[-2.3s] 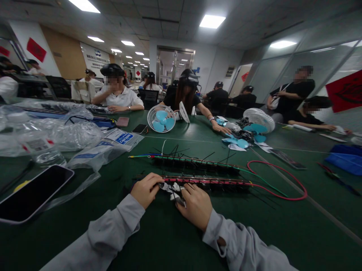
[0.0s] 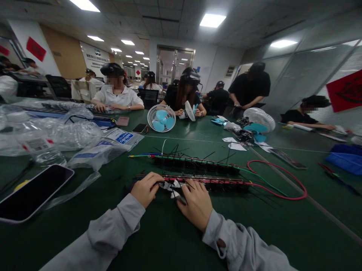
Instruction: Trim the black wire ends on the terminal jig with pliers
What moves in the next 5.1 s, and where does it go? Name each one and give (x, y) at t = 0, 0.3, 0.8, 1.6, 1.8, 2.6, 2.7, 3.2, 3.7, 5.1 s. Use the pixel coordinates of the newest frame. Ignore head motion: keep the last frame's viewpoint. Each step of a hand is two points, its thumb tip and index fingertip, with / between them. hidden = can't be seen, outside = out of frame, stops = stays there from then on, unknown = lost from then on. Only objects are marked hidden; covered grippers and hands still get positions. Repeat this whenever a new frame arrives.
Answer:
left hand: (157, 183)/(164, 181) (157, 183)/(164, 181) (156, 182)/(164, 181) (156, 183)/(163, 180) (156, 182)/(163, 181) (156, 183)/(164, 180) (156, 183)/(164, 180) (156, 184)/(164, 181) (157, 184)/(164, 181) (167, 204)/(172, 199)

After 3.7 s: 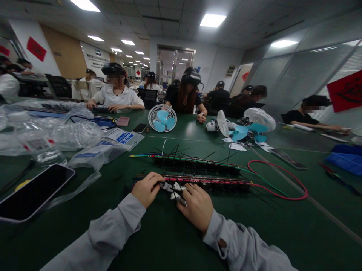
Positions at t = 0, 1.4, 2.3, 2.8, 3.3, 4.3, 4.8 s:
left hand: (158, 184)/(165, 181) (168, 204)/(173, 199) (161, 184)/(164, 180) (158, 182)/(162, 181) stops

